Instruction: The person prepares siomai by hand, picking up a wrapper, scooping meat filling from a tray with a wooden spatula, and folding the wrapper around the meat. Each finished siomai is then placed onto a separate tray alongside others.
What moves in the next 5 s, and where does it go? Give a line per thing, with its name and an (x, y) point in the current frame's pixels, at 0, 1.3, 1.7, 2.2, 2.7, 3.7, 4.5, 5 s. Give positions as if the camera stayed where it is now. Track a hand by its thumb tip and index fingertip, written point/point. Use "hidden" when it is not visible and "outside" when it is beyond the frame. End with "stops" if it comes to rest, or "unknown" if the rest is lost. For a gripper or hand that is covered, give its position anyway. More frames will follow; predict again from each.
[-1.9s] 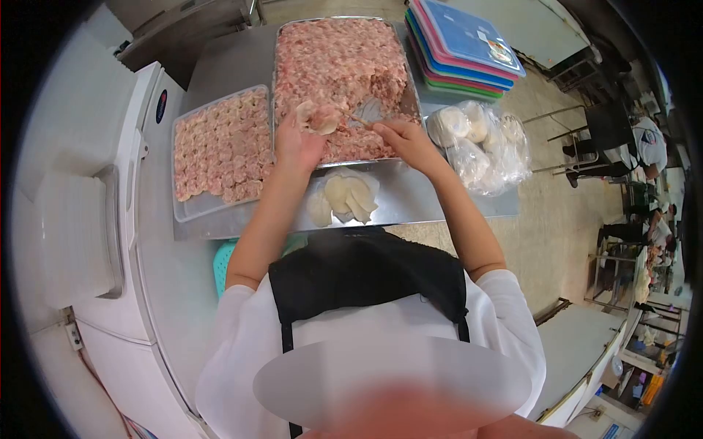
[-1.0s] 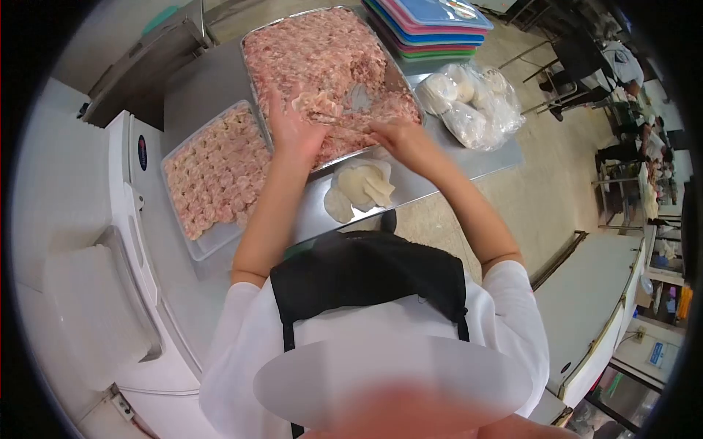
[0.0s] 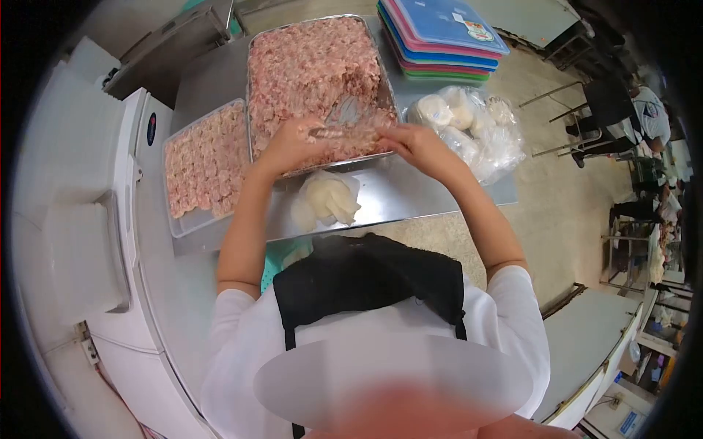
wooden spatula: (348, 132) (330, 150) (296, 158) (276, 163) (299, 148) (353, 84) (342, 128) (351, 126)
siomai wrapper with meat filling: (319, 132) (300, 154) (270, 165) (178, 202) (201, 204) (206, 213) stops
round siomai wrapper: hidden hidden hidden hidden hidden hidden (329, 189) (304, 177)
left hand: (328, 146)/(324, 134) (326, 165)/(319, 136) (286, 173)/(277, 156) (187, 212)/(180, 191) (203, 216)/(194, 192) (351, 210)/(351, 198) (335, 192)/(331, 182) (292, 171)/(299, 167)
right hand: (387, 144)/(383, 135) (372, 161)/(365, 151) (345, 153)/(340, 140) (287, 172)/(286, 162) (323, 178)/(321, 171) (371, 85)/(382, 85) (362, 127)/(367, 127) (372, 123)/(377, 126)

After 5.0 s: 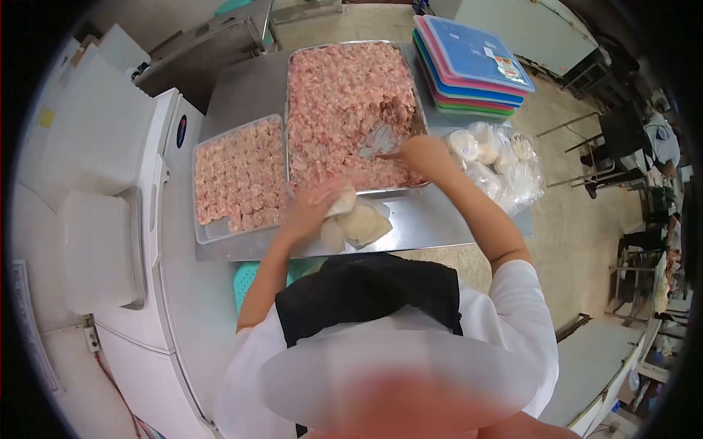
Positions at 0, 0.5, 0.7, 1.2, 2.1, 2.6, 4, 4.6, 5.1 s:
wooden spatula: (388, 156) (377, 157) (375, 148) (370, 143) (399, 161) (421, 147) (324, 190) (331, 208) (326, 214)
round siomai wrapper: (342, 202) (309, 160) (349, 141) (336, 140) (363, 164) (364, 160) (210, 207) (218, 212) (220, 218)
left hand: (331, 196)/(337, 192) (302, 150)/(315, 142) (311, 117)/(346, 113) (298, 115)/(327, 110) (375, 175)/(373, 156) (379, 170)/(365, 125) (223, 222)/(214, 201) (226, 216)/(206, 195) (219, 226)/(203, 206)
right hand: (408, 155)/(411, 158) (390, 166)/(395, 178) (385, 161)/(382, 162) (411, 165)/(403, 152) (422, 169)/(414, 159) (455, 165)/(448, 157) (345, 207)/(344, 191) (348, 230)/(354, 217) (338, 232)/(341, 218)

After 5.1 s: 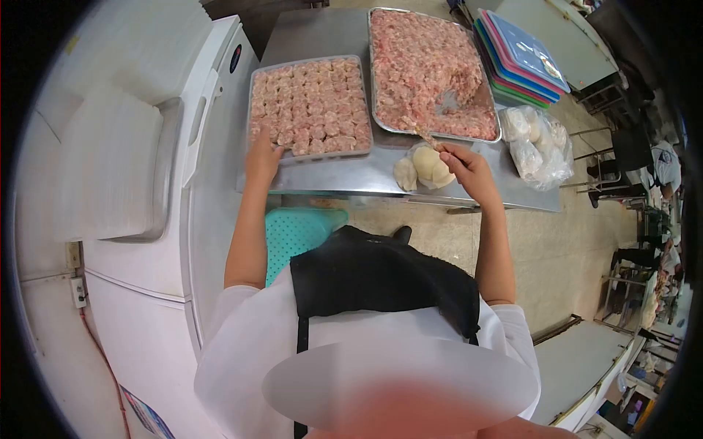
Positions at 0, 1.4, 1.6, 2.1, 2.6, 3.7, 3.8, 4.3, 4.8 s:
wooden spatula: (428, 139) (489, 107) (485, 110) (467, 108) (481, 103) (475, 77) (472, 77) (465, 110) (453, 92)
round siomai wrapper: hidden hidden (447, 155) (438, 131) (455, 106) (430, 73) (444, 76) (410, 78) (446, 80)
left hand: (280, 148)/(264, 124) (453, 173)/(455, 160) (447, 157)/(443, 150) (439, 134)/(431, 130) (454, 113)/(452, 102) (426, 63)/(426, 61) (430, 58)/(436, 62) (396, 64)/(403, 62) (421, 58)/(439, 58)
right hand: (442, 156)/(440, 147) (498, 120)/(498, 122) (495, 122)/(496, 125) (483, 126)/(483, 126) (496, 111)/(496, 114) (493, 94)/(486, 97) (487, 90)/(478, 89) (481, 116)/(484, 117) (474, 113)/(468, 108)

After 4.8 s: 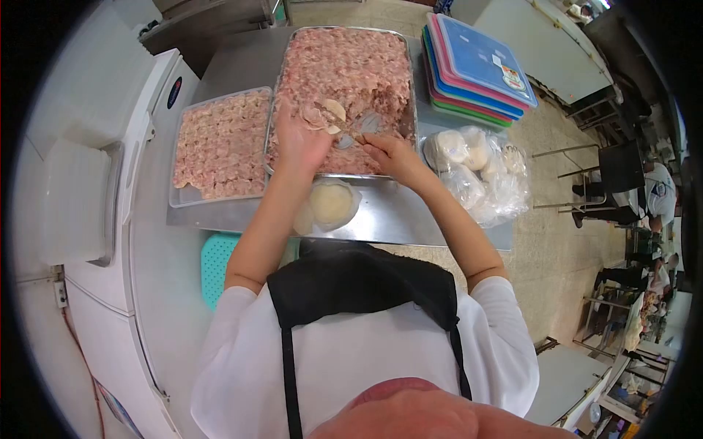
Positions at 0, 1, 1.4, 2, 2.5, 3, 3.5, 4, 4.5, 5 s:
wooden spatula: (344, 125) (370, 122) (348, 111) (357, 122) (387, 131) (379, 94) (357, 139) (323, 140) (307, 159) (305, 159)
round siomai wrapper: (323, 115) (332, 116) (318, 111) (329, 116) (331, 118) (351, 118) (342, 135) (270, 146) (175, 187) (187, 190)
left hand: (285, 98)/(318, 89) (346, 130)/(338, 82) (330, 123)/(324, 113) (341, 135)/(335, 106) (347, 135)/(339, 122) (356, 140)/(354, 88) (353, 152)/(353, 131) (292, 157)/(286, 128) (186, 190)/(183, 171) (192, 197)/(190, 165)
right hand: (368, 149)/(365, 141) (405, 137)/(395, 136) (384, 126)/(377, 112) (392, 136)/(386, 127) (404, 137)/(398, 130) (404, 129)/(403, 119) (396, 162)/(391, 152) (358, 158)/(359, 143) (314, 176)/(318, 166) (313, 181)/(319, 169)

